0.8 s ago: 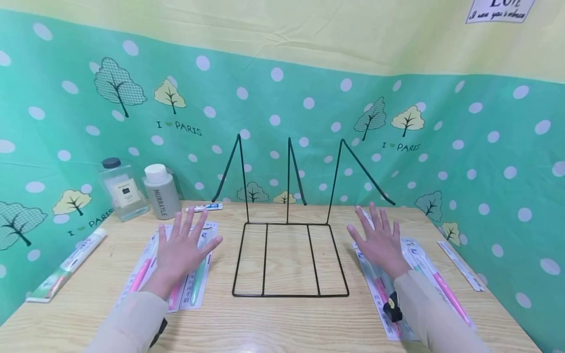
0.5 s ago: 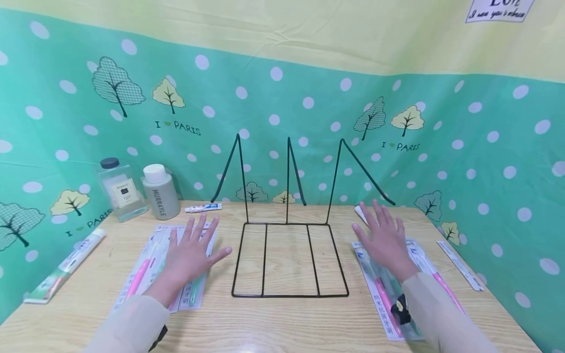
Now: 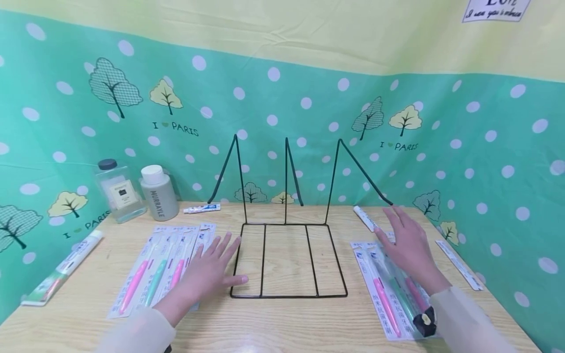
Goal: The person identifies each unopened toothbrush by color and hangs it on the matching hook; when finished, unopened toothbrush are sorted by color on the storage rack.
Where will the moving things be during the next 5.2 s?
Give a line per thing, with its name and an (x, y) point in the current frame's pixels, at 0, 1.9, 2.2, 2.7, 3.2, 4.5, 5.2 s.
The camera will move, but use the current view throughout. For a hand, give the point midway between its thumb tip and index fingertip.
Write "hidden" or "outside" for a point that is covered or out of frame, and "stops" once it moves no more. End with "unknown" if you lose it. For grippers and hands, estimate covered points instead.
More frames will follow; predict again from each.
pink toothbrush in packaging: hidden (439, 280) (445, 277) (442, 253) (415, 237) (368, 241) (348, 206)
left hand: (239, 259) (239, 276) (242, 274) unknown
right hand: (380, 219) (432, 272) (437, 269) (438, 243) (415, 235) (372, 233) (352, 200)

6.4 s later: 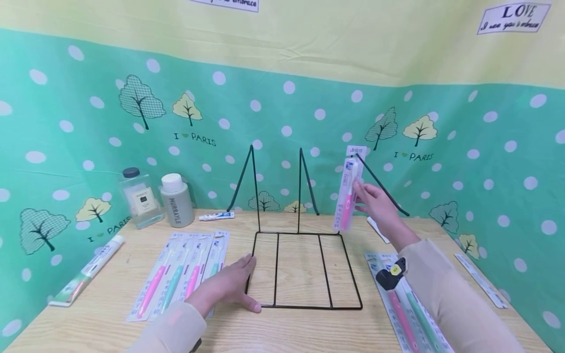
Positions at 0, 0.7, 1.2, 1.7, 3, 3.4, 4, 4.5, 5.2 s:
green toothbrush in packaging: (444, 293) (444, 293) (444, 293) (444, 293) hidden (449, 266) (419, 257) (377, 253) (332, 257)
right hand: (350, 184) (398, 190) (430, 245) (432, 279) unknown

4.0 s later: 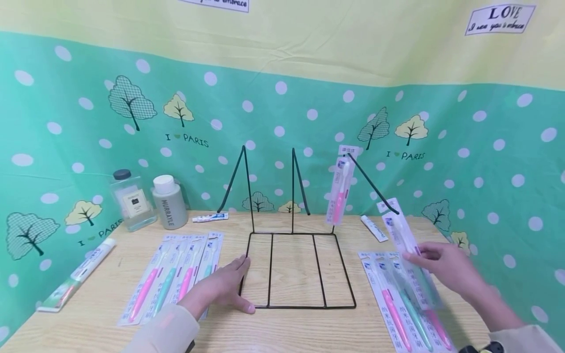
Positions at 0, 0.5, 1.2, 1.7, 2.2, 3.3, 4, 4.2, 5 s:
green toothbrush in packaging: (409, 255) (367, 251) (322, 257) (304, 244) (297, 214) (292, 189) stops
right hand: (407, 257) (368, 261) (326, 270) (308, 249) (298, 214) (294, 190) (307, 200) (324, 208) (411, 252)

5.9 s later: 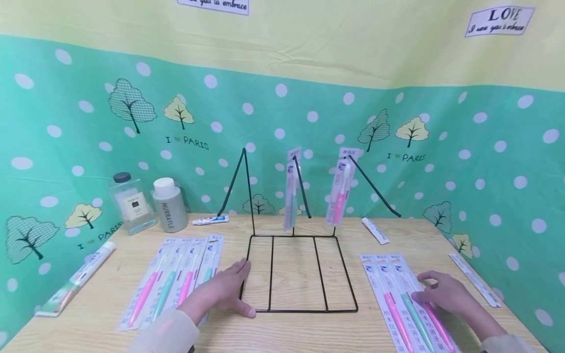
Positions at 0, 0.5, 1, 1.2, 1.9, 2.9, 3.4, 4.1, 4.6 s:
pink toothbrush in packaging: (423, 300) (422, 300) (426, 298) (430, 295) (433, 265) (391, 255) (392, 256) (367, 233) (351, 209)
right hand: (415, 287) (415, 288) (416, 291) (422, 287) (434, 266) (395, 265) (395, 266) (371, 236) (352, 208)

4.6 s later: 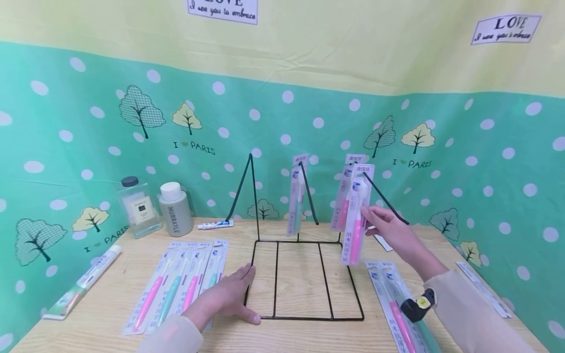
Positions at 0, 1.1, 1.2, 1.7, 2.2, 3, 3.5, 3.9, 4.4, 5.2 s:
pink toothbrush in packaging: (357, 215) (348, 196) stops
green toothbrush in packaging: (405, 297) (405, 297) (405, 297) (405, 297) (405, 297) (416, 309) (421, 310) (426, 310) (432, 309) (441, 287)
right hand: (359, 213) (351, 203) (353, 205) (387, 229) (408, 271) (405, 296) (408, 298) (413, 298) (423, 299) (441, 279)

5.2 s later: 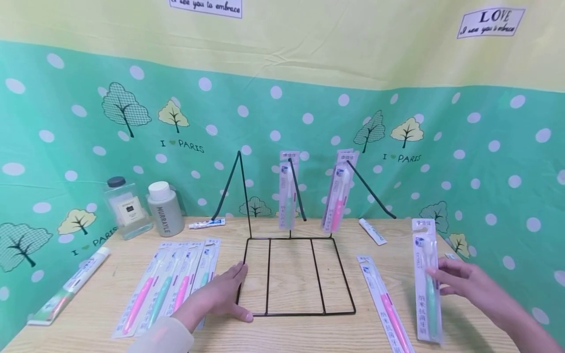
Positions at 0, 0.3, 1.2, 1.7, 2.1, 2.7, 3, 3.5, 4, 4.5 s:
green toothbrush in packaging: (427, 280) (423, 267) (388, 261) (370, 244) (354, 223) (347, 207) (344, 204) (342, 198) stops
right hand: (430, 271) (426, 268) (392, 263) (372, 240) (357, 216) (348, 202) (346, 201) (346, 202) (372, 239) (380, 280)

